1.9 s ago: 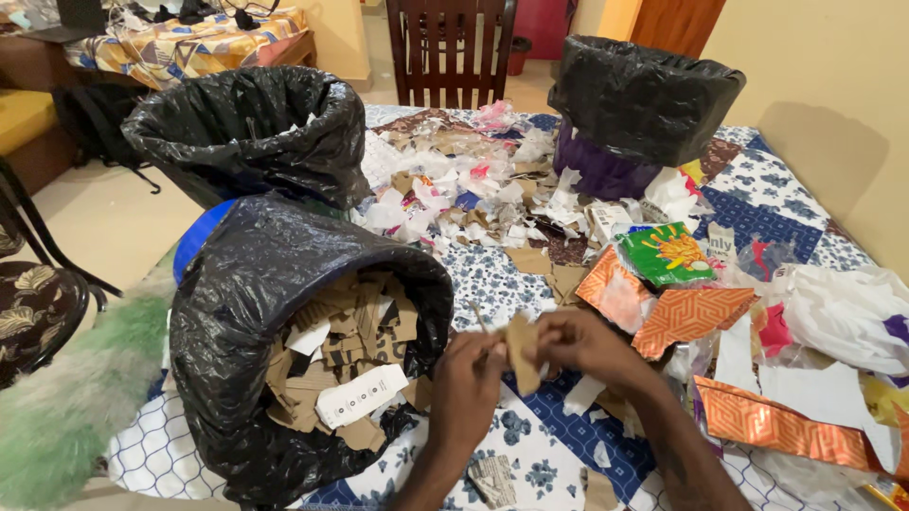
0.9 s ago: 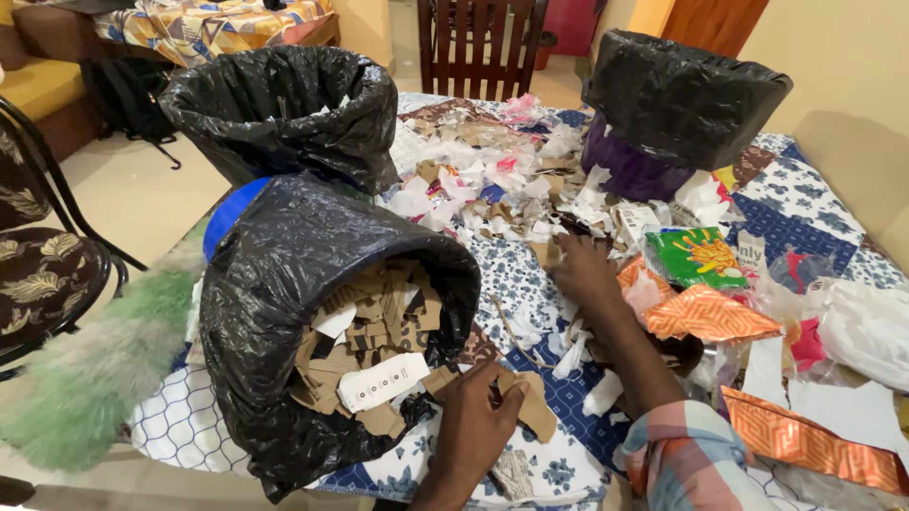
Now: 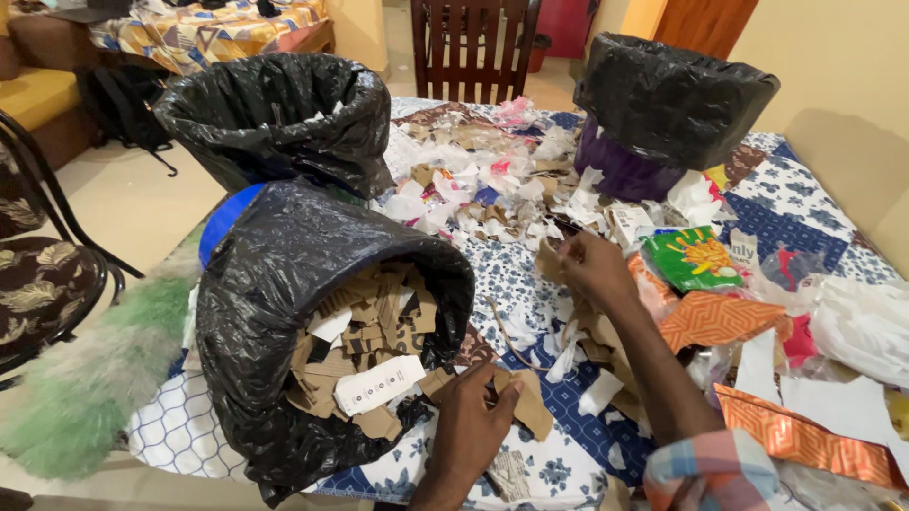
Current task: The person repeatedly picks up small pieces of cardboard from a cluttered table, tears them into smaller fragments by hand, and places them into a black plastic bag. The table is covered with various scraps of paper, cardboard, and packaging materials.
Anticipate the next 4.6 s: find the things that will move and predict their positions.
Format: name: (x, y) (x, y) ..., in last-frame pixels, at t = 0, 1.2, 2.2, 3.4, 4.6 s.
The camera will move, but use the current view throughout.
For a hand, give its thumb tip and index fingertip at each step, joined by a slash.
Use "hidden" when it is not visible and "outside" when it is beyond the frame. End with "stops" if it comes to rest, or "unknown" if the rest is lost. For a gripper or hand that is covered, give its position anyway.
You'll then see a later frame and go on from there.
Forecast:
plain brown cardboard piece: (525, 400) (530, 394) (472, 364) hidden hidden
flat brown cardboard scrap: (550, 261) (533, 372) (479, 350) hidden hidden
left hand: (519, 387)/(511, 395) (513, 379)/(510, 364) (451, 366)/(436, 362) (388, 294)/(388, 274) (538, 398)/(531, 374)
right hand: (561, 260)/(567, 254) (541, 380)/(540, 366) (554, 363)/(552, 366) (564, 352)/(560, 353) (607, 358)/(603, 326)

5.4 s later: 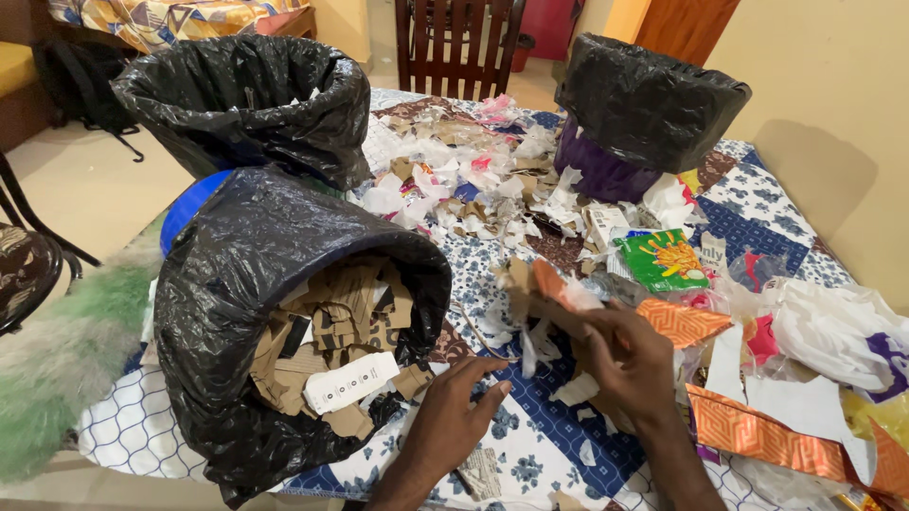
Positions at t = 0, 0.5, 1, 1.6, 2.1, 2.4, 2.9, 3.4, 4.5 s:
large printed cardboard piece: (537, 308) (516, 342) (512, 343) stops
small rectangular cardboard piece: hidden hidden hidden (517, 369) (505, 353) (449, 345) hidden hidden hidden
left hand: (508, 388)/(502, 367) (497, 383)/(492, 344) (491, 384)/(494, 358) (501, 381)/(496, 368) (493, 376)/(489, 368) (445, 363)/(444, 358) (332, 289)/(348, 286) (315, 270)/(325, 255) (293, 409)/(210, 395)
right hand: (588, 329)/(589, 314) (516, 413)/(518, 380) (514, 403)/(511, 354) (540, 360)/(535, 341) (537, 366)/(535, 346) (543, 357)/(537, 342) (538, 355)/(533, 345) (521, 381)/(522, 348) (523, 403)/(504, 354)

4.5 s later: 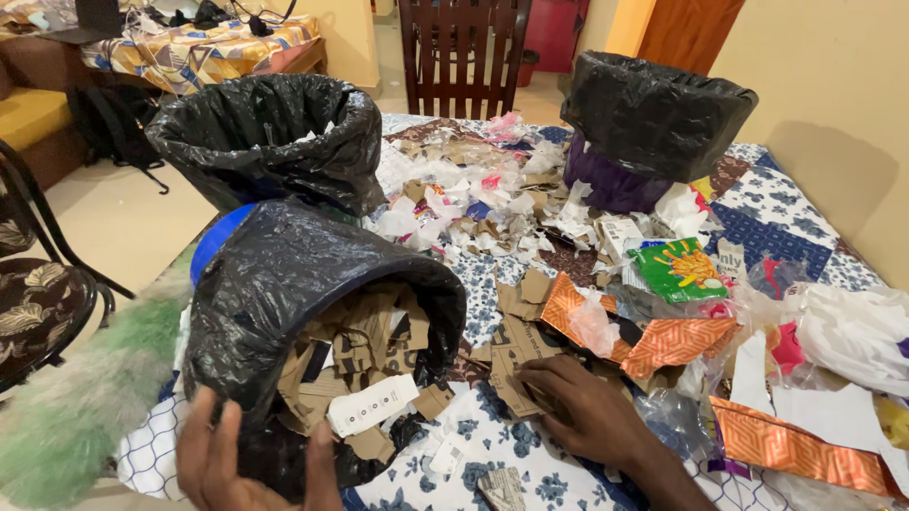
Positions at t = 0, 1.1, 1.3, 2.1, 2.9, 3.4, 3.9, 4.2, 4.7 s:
blue bin with black bag liner: (321, 345) (379, 319) (394, 313) (426, 303) stops
large printed cardboard piece: (523, 363) (523, 363) (523, 363) (575, 348) (539, 379) (496, 409) (455, 311) stops
left hand: (316, 438)/(238, 427) (326, 375)/(307, 346) (336, 365)/(319, 333) (369, 350)/(306, 319) (545, 428)/(544, 407) (479, 437)/(469, 429) (415, 319)/(403, 310) (401, 317)/(401, 297) (407, 330)/(407, 307)
right hand: (543, 422)/(521, 374) (540, 400)/(514, 372) (544, 400)/(520, 375) (600, 368)/(597, 351) (566, 420)/(567, 401) (589, 406)/(577, 373) (569, 394)/(564, 378) (559, 396)/(557, 385) (517, 347)/(514, 341)

